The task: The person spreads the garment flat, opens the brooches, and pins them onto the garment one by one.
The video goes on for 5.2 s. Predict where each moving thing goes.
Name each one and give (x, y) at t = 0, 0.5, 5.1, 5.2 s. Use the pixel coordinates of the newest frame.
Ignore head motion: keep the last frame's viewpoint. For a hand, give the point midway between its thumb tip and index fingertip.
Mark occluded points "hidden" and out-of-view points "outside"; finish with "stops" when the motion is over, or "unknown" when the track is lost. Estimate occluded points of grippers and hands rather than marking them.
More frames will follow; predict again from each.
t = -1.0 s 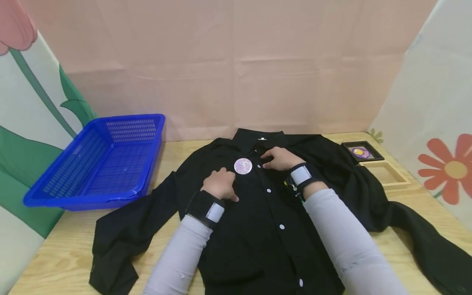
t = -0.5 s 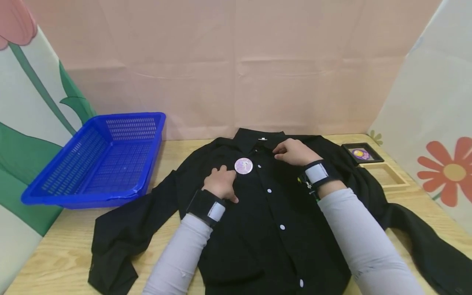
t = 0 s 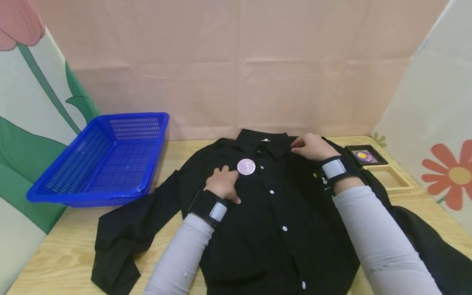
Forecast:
purple and yellow round brooch: (364, 156) hidden (364, 141) (362, 137)
right hand: (305, 147) (331, 139) (380, 137) (379, 134)

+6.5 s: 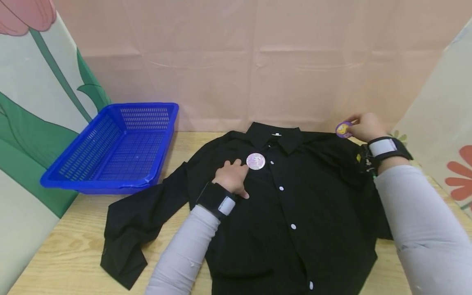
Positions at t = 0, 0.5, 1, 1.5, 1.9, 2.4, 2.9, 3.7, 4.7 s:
purple and yellow round brooch: (344, 129) (332, 127) (321, 128) (310, 130) (301, 133) (295, 143) (301, 155) (298, 170) (294, 170)
left hand: (259, 183) (260, 183) (259, 183) (259, 183) (260, 183) (260, 185) (259, 185) (259, 183) (293, 156)
right hand: (358, 126) (345, 123) (332, 124) (323, 125) (313, 128) (307, 138) (310, 148) (303, 162) (303, 157)

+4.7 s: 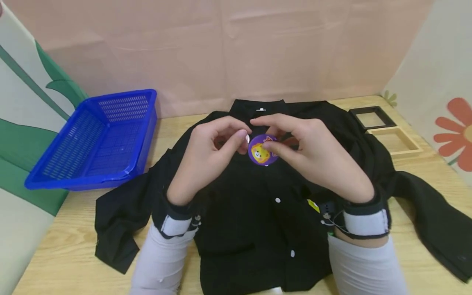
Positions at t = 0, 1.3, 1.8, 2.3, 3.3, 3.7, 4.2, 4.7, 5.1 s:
purple and yellow round brooch: (263, 150) (258, 123) (260, 127) (260, 125) (263, 132) (266, 134) (270, 138) stops
left hand: (262, 136) (264, 127) (270, 127) (270, 127) (273, 132) (277, 133) (281, 137) stops
right hand: (272, 136) (279, 121) (284, 122) (281, 121) (294, 125) (293, 131) (291, 143) (292, 140) (289, 136)

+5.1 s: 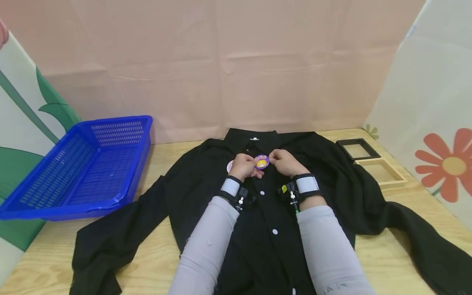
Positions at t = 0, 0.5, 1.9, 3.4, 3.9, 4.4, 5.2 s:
right hand: (283, 161) (279, 158) (278, 161) (274, 154) stops

